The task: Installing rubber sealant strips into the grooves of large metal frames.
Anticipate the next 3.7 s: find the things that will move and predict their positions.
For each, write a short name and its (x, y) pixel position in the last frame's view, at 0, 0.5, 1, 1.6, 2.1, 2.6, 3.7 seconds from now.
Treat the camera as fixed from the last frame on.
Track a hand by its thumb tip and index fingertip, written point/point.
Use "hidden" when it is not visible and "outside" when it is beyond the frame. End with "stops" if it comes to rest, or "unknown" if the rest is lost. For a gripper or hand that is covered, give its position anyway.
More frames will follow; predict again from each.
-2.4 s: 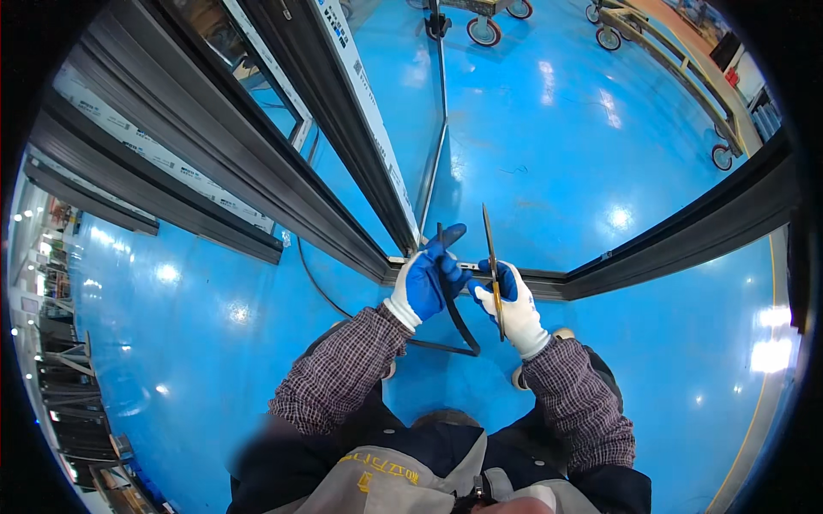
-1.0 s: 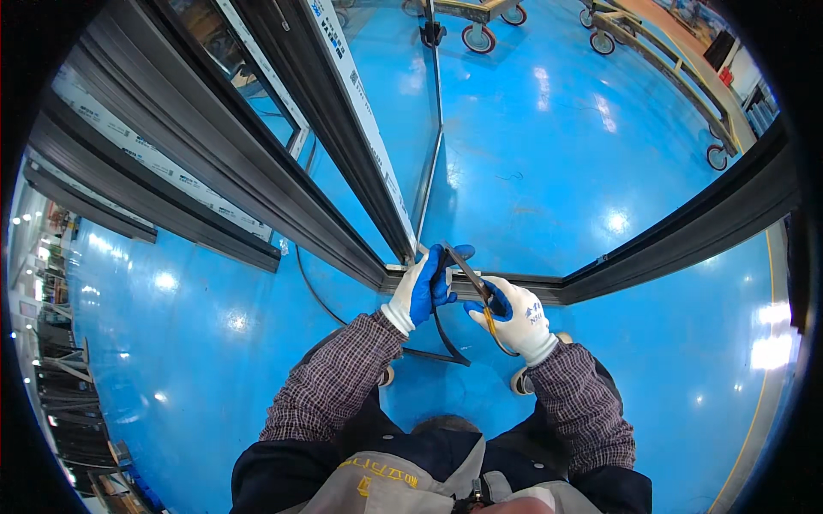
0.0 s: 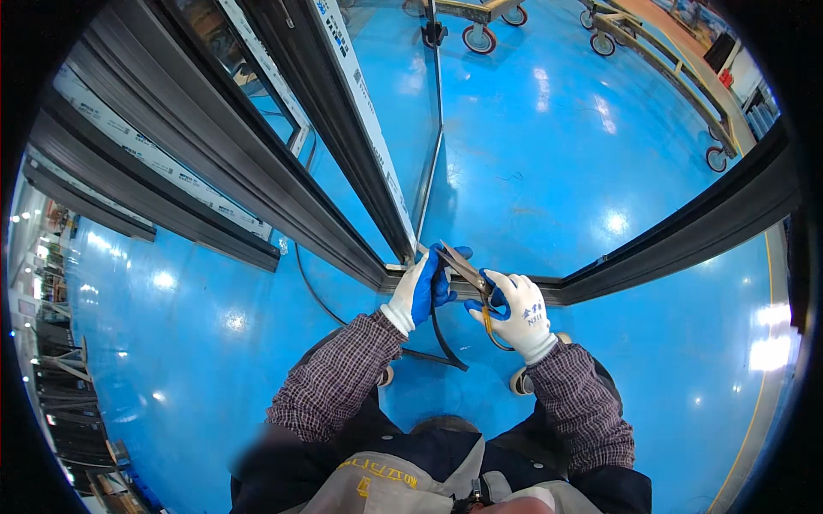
yellow-handled scissors: (475, 280) (472, 280) (486, 278) (479, 283) (482, 285) (474, 282) (484, 254)
long black rubber sealant strip: (431, 357) (430, 359) (432, 353) (432, 352) (433, 351) (435, 351) (365, 361)
left hand: (436, 243)/(465, 252) (432, 245)/(461, 254) (424, 244)/(451, 246) (436, 256)/(448, 251) (435, 255)/(445, 250) (437, 258)/(450, 254) (482, 308)/(506, 296)
right hand: (475, 308)/(488, 271) (473, 311)/(486, 275) (472, 310)/(491, 272) (479, 310)/(495, 277) (478, 309)/(493, 276) (472, 307)/(487, 274) (480, 275)/(490, 254)

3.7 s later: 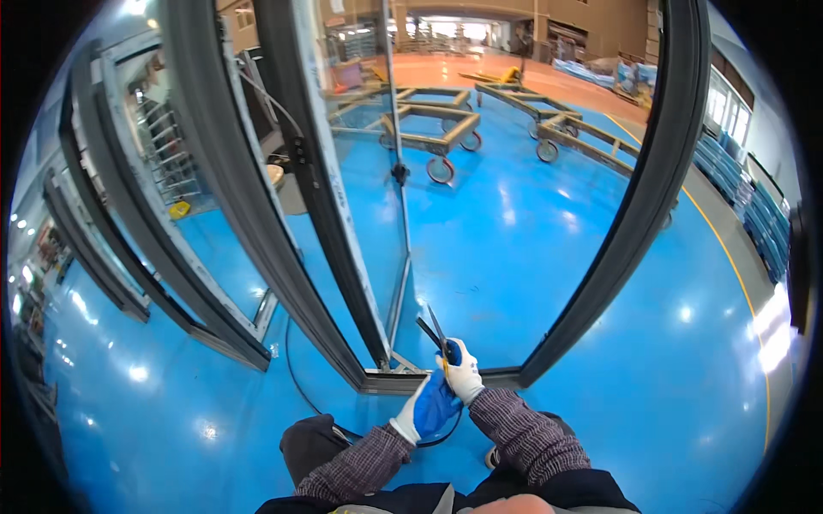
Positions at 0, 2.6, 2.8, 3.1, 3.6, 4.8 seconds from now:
yellow-handled scissors: (442, 344) (453, 336) (478, 328) (477, 332) (482, 327) (482, 334)
long black rubber sealant strip: (350, 433) (375, 447) (383, 443) (384, 440) (394, 424) (396, 429)
blue and white work glove: (431, 406) (442, 383) (462, 381) stops
right hand: (441, 360)/(447, 344) (455, 350)/(460, 335) (470, 346)/(476, 330) stops

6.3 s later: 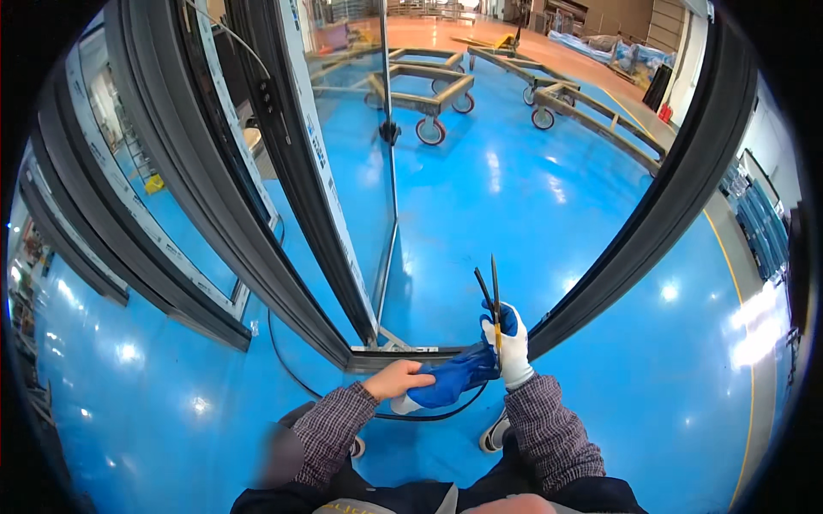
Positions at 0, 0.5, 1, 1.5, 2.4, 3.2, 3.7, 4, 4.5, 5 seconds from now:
yellow-handled scissors: (496, 312) (498, 310) (501, 310) (445, 363) (407, 362) hidden hidden hidden hidden hidden
long black rubber sealant strip: (392, 416) (386, 407) (384, 404) (309, 386) stops
blue and white work glove: (444, 383) (416, 366) (409, 351) (365, 338) (339, 321) (366, 333) (428, 354) (424, 366) (414, 364) (406, 369)
left hand: (433, 383)/(429, 385) (405, 354)/(397, 364) (392, 340)/(390, 349) (347, 314)/(350, 312) (319, 315)/(324, 304) (354, 322)/(359, 312) (405, 336)/(410, 327) (425, 350)/(427, 344) (413, 348)/(412, 354) (405, 350)/(407, 356)
right hand: (479, 322)/(490, 301) (484, 319)/(494, 305) (484, 319)/(503, 293) (445, 377)/(457, 362) (410, 376)/(419, 359) (401, 350)/(412, 333) (435, 338)/(431, 330) (449, 341)/(441, 338) (441, 341)/(437, 332) (445, 332)/(437, 329)

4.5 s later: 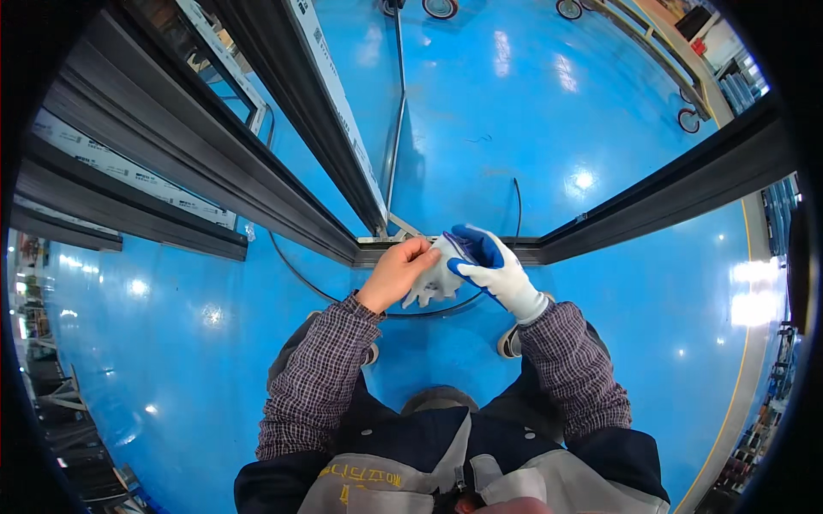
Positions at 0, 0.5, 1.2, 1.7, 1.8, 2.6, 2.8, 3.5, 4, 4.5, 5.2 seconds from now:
long black rubber sealant strip: (320, 293) (320, 293) (320, 293) (320, 293) (320, 293) (320, 293) (320, 293) (320, 293) (320, 293) (367, 312) (318, 334)
blue and white work glove: (436, 274) (427, 279) (434, 282) (427, 255) (424, 261) (427, 328) (405, 328) (386, 337) hidden hidden hidden
left hand: (434, 253)/(433, 260) (426, 256)/(427, 262) (436, 252)/(433, 255) (407, 264)/(414, 253) (406, 269)/(413, 257) (434, 310)/(447, 304) (413, 299)/(430, 291) (388, 300)/(399, 269) (263, 255)/(270, 241) (255, 263)/(268, 247) (220, 269)/(230, 254)
right hand: (471, 247)/(465, 235) (474, 235)/(464, 230) (443, 264)/(439, 265) (444, 247)/(437, 244) (444, 247)/(436, 243) (437, 339)/(428, 330) (445, 338)/(437, 331) (397, 353)/(394, 345) (405, 345)/(404, 319) (470, 302)/(468, 312) (413, 309)/(415, 300)

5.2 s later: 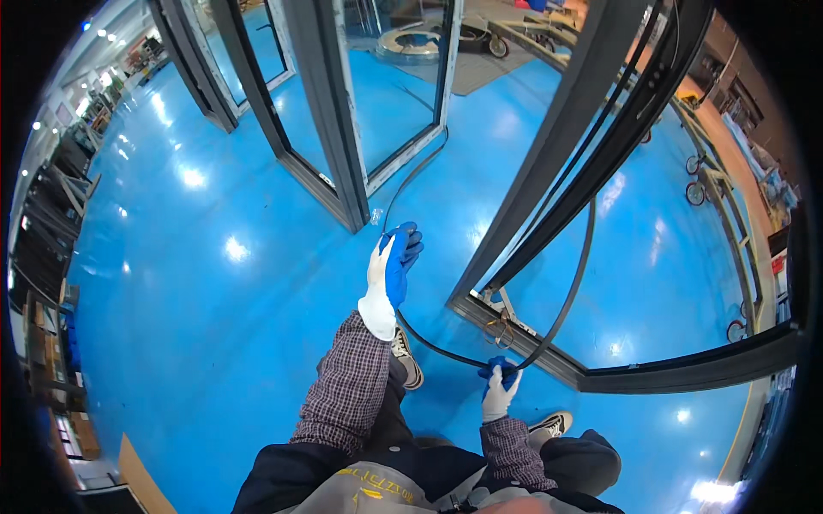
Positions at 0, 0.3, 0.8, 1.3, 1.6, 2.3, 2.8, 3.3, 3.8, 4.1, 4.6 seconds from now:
long black rubber sealant strip: (422, 339) (397, 355) (372, 235) (399, 295) (384, 288) stops
left hand: (402, 232)/(412, 226) (357, 230)/(367, 225) (332, 233)/(338, 224) (350, 223)/(357, 214) (362, 224)/(370, 215) (445, 230)/(455, 227) (516, 332)/(513, 317) (500, 374)/(500, 365) (495, 398)/(496, 381) (502, 400)/(503, 385) (532, 351)/(531, 346)
right hand: (497, 367)/(502, 361) (422, 361)/(429, 349) (455, 176)/(454, 179) (437, 293)/(452, 276) (474, 405)/(475, 405) (448, 415)/(449, 418) (497, 373)/(499, 363) (496, 391)/(496, 389) (490, 398)/(490, 395) (494, 395)/(501, 380) (486, 409)/(498, 393)

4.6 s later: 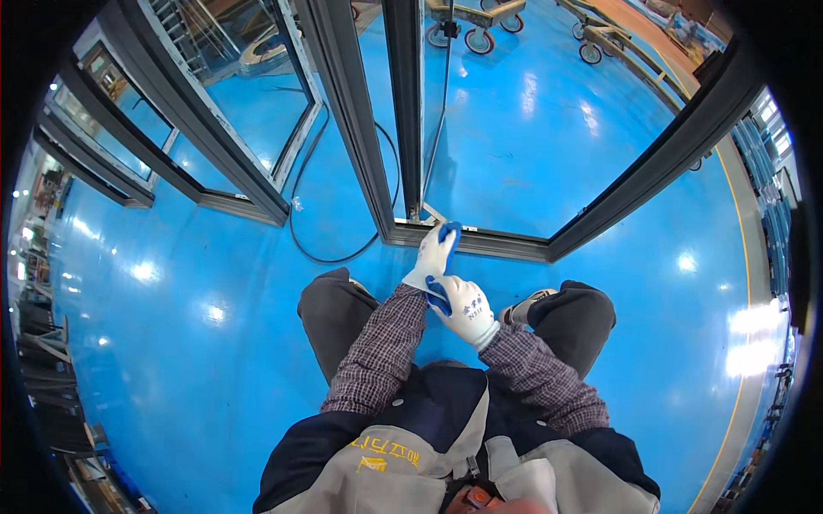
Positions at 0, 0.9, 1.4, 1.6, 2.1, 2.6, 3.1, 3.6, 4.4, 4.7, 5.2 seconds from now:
left hand: (458, 236)/(458, 232) (379, 216)/(383, 209) (348, 214)/(351, 207) (360, 203)/(365, 192) (396, 170)/(412, 161) (441, 171)/(448, 170) (436, 169)/(442, 168) (433, 161)/(440, 159) (388, 150)/(395, 139) (381, 146)/(388, 134) (371, 148)/(377, 133)
right hand: (436, 302)/(437, 282) (419, 292)/(424, 269) (398, 295)/(405, 284) (415, 299)/(419, 284) (471, 265)/(476, 257) (415, 285)/(413, 269) (388, 291)/(389, 273) (369, 329)/(367, 312) (397, 334)/(388, 315) (410, 285)/(411, 272) (396, 233)/(394, 214)

